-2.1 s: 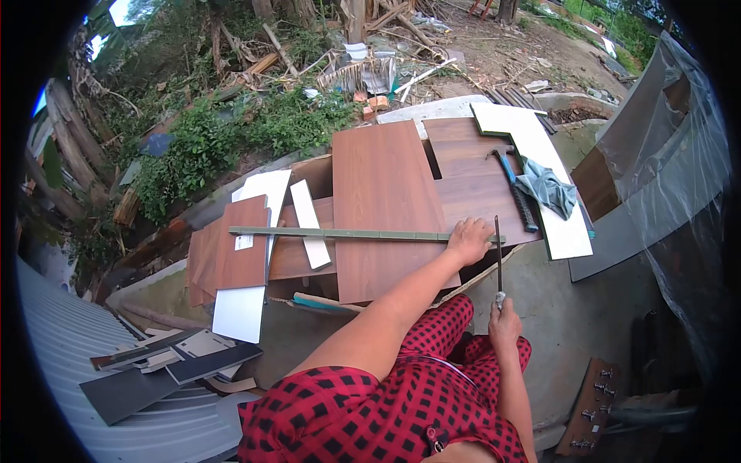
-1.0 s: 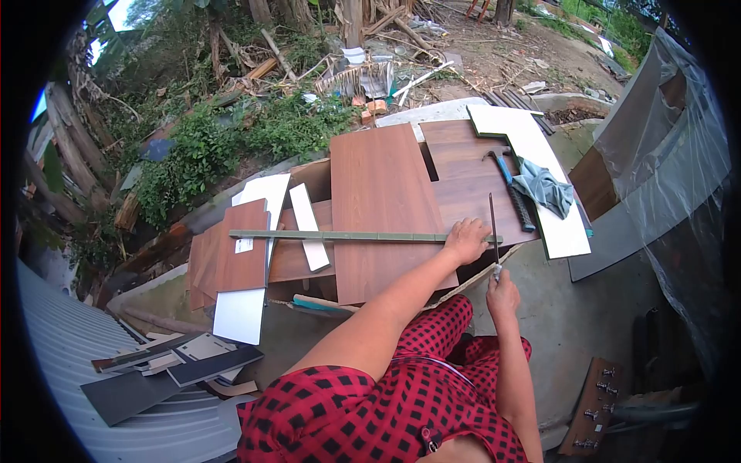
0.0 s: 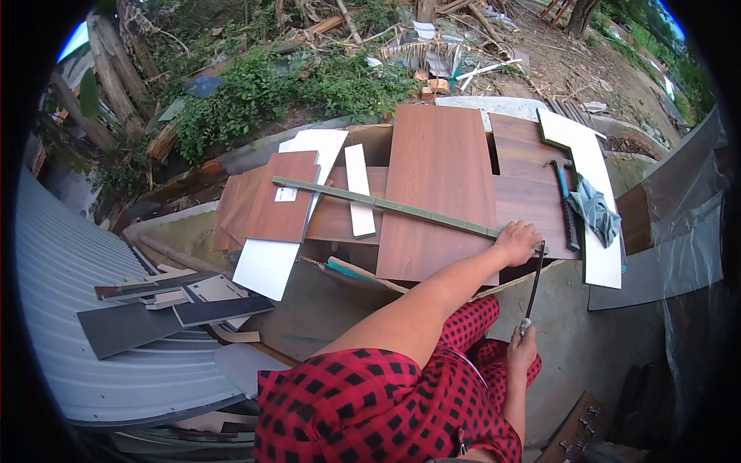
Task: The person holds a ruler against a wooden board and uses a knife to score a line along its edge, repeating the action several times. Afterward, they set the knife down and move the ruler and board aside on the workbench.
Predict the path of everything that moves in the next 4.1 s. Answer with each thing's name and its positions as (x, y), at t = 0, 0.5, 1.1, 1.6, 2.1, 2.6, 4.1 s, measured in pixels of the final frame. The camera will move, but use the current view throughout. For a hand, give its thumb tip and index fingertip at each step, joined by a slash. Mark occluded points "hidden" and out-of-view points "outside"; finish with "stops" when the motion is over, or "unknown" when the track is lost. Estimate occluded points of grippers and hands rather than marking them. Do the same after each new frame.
small hand saw with a wrapped handle: (534, 294) (542, 252) (533, 297) (539, 269) (534, 295) (538, 272) (538, 281)
right hand: (519, 325)/(526, 329) (529, 287)/(537, 291) (515, 329)/(521, 333) (528, 301)/(534, 305) (519, 327)/(526, 331) (525, 307)/(532, 310) (525, 314)/(532, 317)

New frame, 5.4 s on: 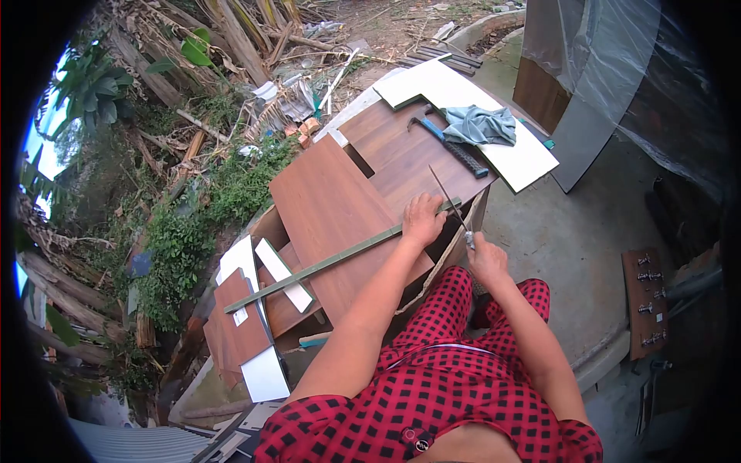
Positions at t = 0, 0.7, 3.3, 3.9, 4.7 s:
small hand saw with a wrapped handle: (456, 212) (454, 208) (480, 254) (475, 246) (475, 243)
right hand: (471, 249)/(479, 245) (468, 244)/(475, 241) (490, 286)/(496, 283) (485, 280)/(493, 276) (486, 277)/(493, 274)

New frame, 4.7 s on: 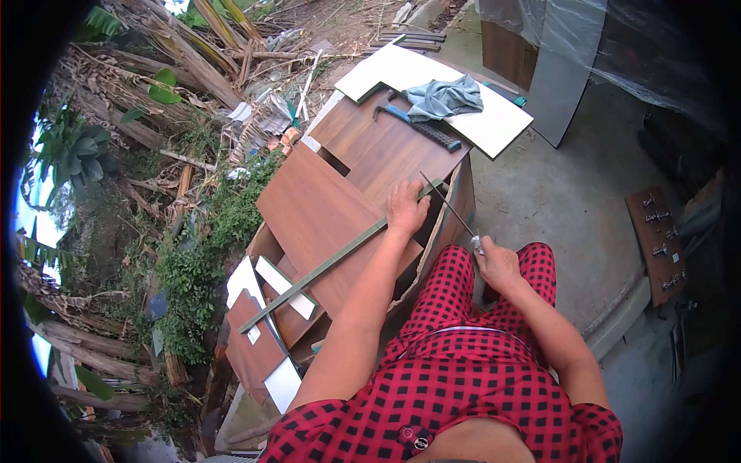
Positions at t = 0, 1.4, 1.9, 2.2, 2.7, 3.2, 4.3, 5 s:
small hand saw with a wrapped handle: (460, 219) (438, 193) (464, 225) (429, 184) (449, 207) (461, 224) (431, 184) (433, 186)
right hand: (478, 252)/(485, 247) (458, 225)/(465, 220) (481, 260)/(489, 255) (449, 212)/(456, 208) (469, 241)/(476, 235) (479, 256)/(485, 251) (449, 215)/(456, 209) (450, 216)/(458, 212)

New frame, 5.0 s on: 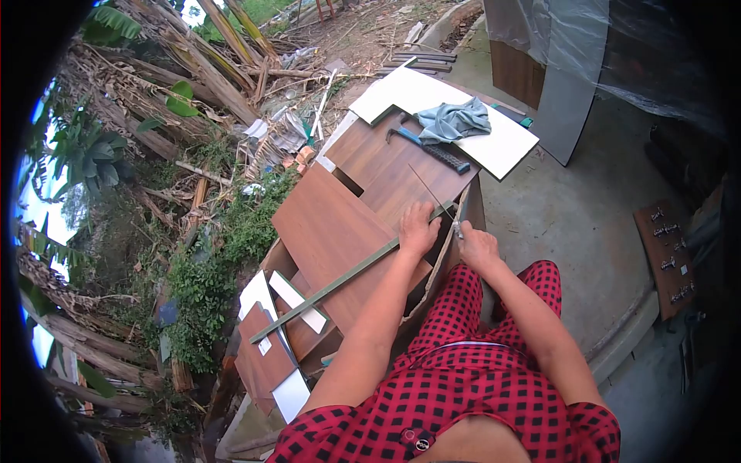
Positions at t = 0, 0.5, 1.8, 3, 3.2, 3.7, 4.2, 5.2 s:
small hand saw with a wrapped handle: (442, 207) (446, 213) (471, 245) (462, 233) (468, 243) (471, 244) (473, 247) (450, 219)
right hand: (459, 236)/(466, 232) (465, 244)/(472, 238) (486, 279)/(494, 274) (478, 269)/(486, 264) (482, 277)/(489, 271) (488, 278)/(498, 274) (487, 284)/(498, 278) (465, 255)/(476, 248)

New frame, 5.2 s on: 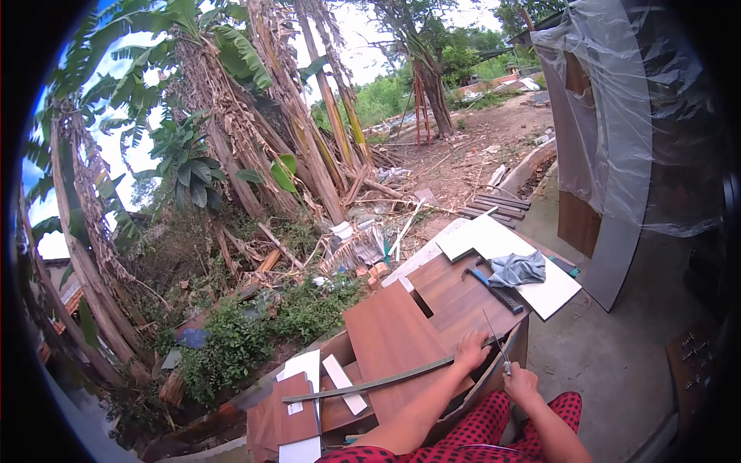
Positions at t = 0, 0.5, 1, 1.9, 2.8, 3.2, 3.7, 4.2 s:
right hand: (504, 376)/(514, 371) (501, 361)/(509, 358) (507, 376)/(516, 371) (509, 385)/(519, 380) (509, 376)/(518, 372) (510, 381)/(518, 378) (502, 360)/(509, 358) (501, 359)/(510, 357)

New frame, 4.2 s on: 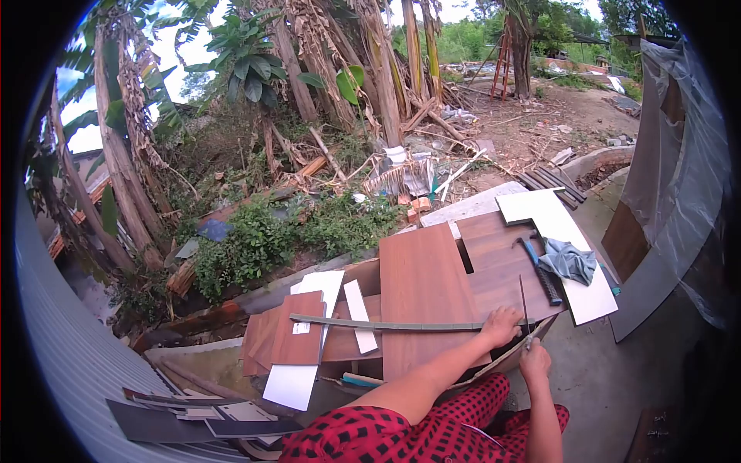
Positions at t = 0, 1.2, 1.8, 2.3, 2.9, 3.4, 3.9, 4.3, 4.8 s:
small hand saw with a wrapped handle: (526, 318) (528, 344) (528, 357) (527, 332) (527, 318) (527, 330) (528, 356) (527, 324) (527, 320)
right hand: (524, 347)/(532, 349) (523, 375)/(532, 375) (522, 389)/(530, 390) (523, 363)/(531, 364) (523, 349)/(531, 349) (524, 360)/(532, 360) (521, 386)/(529, 387) (523, 354)/(531, 355) (523, 351)/(532, 351)

